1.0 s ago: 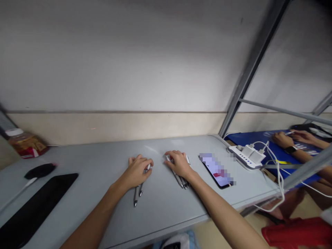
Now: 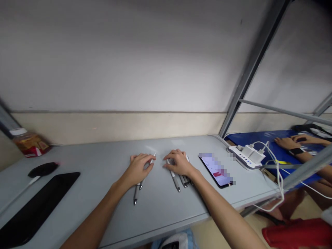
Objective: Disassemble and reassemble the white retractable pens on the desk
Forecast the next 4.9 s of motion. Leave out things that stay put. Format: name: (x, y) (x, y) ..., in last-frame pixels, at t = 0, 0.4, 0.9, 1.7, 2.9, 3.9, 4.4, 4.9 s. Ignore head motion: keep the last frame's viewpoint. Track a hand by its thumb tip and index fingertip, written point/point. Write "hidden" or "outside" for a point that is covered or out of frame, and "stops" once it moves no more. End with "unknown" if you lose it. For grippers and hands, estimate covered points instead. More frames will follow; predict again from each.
white retractable pen with grey grip: (147, 169) (144, 153) (146, 153) (158, 160) (156, 160) (156, 162) stops
left hand: (152, 163)/(156, 161) (148, 155)/(152, 150) (146, 155)/(149, 150) (158, 162)/(160, 157) (150, 160)/(150, 166) (152, 162)/(154, 164) (153, 161)/(152, 167) (154, 162)/(153, 167)
right hand: (165, 166)/(164, 161) (168, 166)/(167, 156) (169, 167)/(167, 158) (165, 159)/(163, 160) (166, 158)/(169, 165) (167, 159)/(164, 160) (167, 162)/(164, 160) (164, 164)/(162, 160)

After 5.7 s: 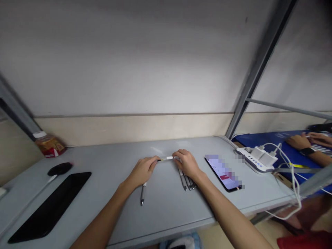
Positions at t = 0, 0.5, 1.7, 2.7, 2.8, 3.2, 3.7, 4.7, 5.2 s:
white retractable pen with grey grip: (166, 158) (165, 160) (166, 162) (164, 160) (164, 161) (163, 161) (163, 160) (188, 157) (188, 156)
left hand: (157, 162)/(162, 161) (156, 163)/(160, 162) (161, 164)/(162, 167) (159, 162)/(160, 165) (159, 162)/(161, 165) (159, 163)/(160, 166) (159, 162)/(159, 167) (158, 162)/(158, 164) (150, 164)/(148, 162)
right hand: (177, 159)/(173, 157) (176, 159)/(172, 158) (171, 160)/(169, 163) (173, 159)/(174, 162) (174, 158)/(175, 164) (173, 159)/(175, 163) (172, 163)/(171, 157) (187, 144)/(185, 142) (187, 144)/(187, 141)

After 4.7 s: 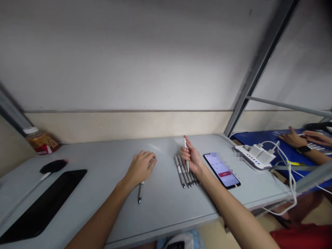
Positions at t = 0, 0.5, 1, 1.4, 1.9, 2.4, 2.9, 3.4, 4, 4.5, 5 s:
white retractable pen with grey grip: (187, 154) (188, 154) (182, 154) (176, 165) (177, 173) (179, 175) stops
white retractable pen with grey grip: (142, 186) (142, 186) (142, 186) (142, 182) (143, 181) (144, 179) (161, 165) (164, 157) stops
left hand: (156, 160)/(155, 162) (148, 161)/(145, 160) (147, 163)/(146, 160) (148, 161)/(148, 160) (149, 161)/(149, 159) (153, 159)/(151, 162) (166, 169)/(164, 161) (160, 159)/(160, 159) (154, 159)/(157, 164) (156, 158)/(157, 161) (158, 159)/(159, 159)
right hand: (186, 142)/(184, 139) (186, 141)/(186, 138) (181, 144)/(179, 141) (173, 154)/(172, 151) (172, 163)/(172, 157) (172, 159)/(172, 153) (167, 161)/(166, 165) (174, 150)/(176, 160) (172, 155)/(176, 163) (172, 157)/(171, 154) (172, 158)/(170, 157)

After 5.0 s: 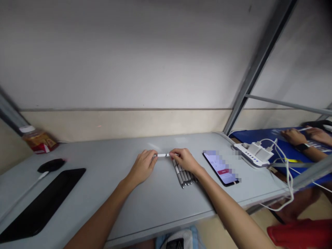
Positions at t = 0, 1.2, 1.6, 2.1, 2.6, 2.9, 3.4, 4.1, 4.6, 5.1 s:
white retractable pen with grey grip: (162, 155) (167, 152) (165, 153) (161, 155) (163, 153) (162, 154) (161, 155) (160, 155) (162, 156) (188, 151)
right hand: (171, 156)/(169, 155) (179, 154)/(174, 152) (177, 154)/(171, 151) (170, 156)/(166, 152) (171, 155)/(171, 154) (172, 155)/(172, 155) (172, 155)/(171, 155) (171, 156)/(169, 155) (170, 152)/(172, 158) (186, 139)/(185, 137)

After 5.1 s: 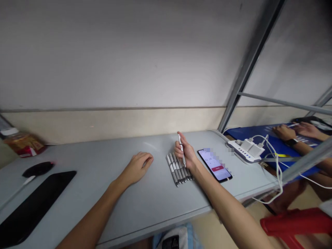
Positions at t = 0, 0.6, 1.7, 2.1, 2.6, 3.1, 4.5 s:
white retractable pen with grey grip: (182, 150) (182, 153) (166, 169) (166, 172) (169, 174) (169, 174) hidden
right hand: (180, 138)/(179, 136) (180, 138)/(178, 137) (158, 155)/(155, 155) (155, 168)/(158, 157) (160, 168)/(164, 152) (161, 167)/(167, 153) (169, 163)/(162, 158)

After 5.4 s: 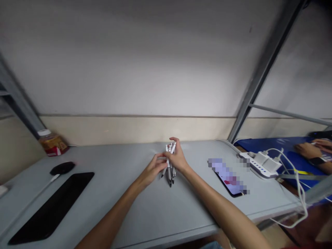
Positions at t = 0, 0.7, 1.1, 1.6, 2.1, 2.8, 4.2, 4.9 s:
bunch of white retractable pens: (170, 163) (165, 158) (166, 158) (167, 159) (166, 159) (165, 160) (163, 157) (162, 158)
left hand: (167, 164)/(167, 157) (173, 167)/(173, 161) (172, 168)/(172, 156) (172, 172)/(173, 159) (169, 172)/(170, 158) (169, 168)/(168, 164) (169, 165)/(168, 156) (168, 164)/(169, 158)
right hand: (166, 153)/(170, 140) (154, 163)/(170, 139) (154, 164)/(167, 141) (158, 161)/(161, 153) (156, 163)/(162, 153) (165, 159)/(172, 137) (161, 161)/(170, 140) (156, 167)/(169, 139)

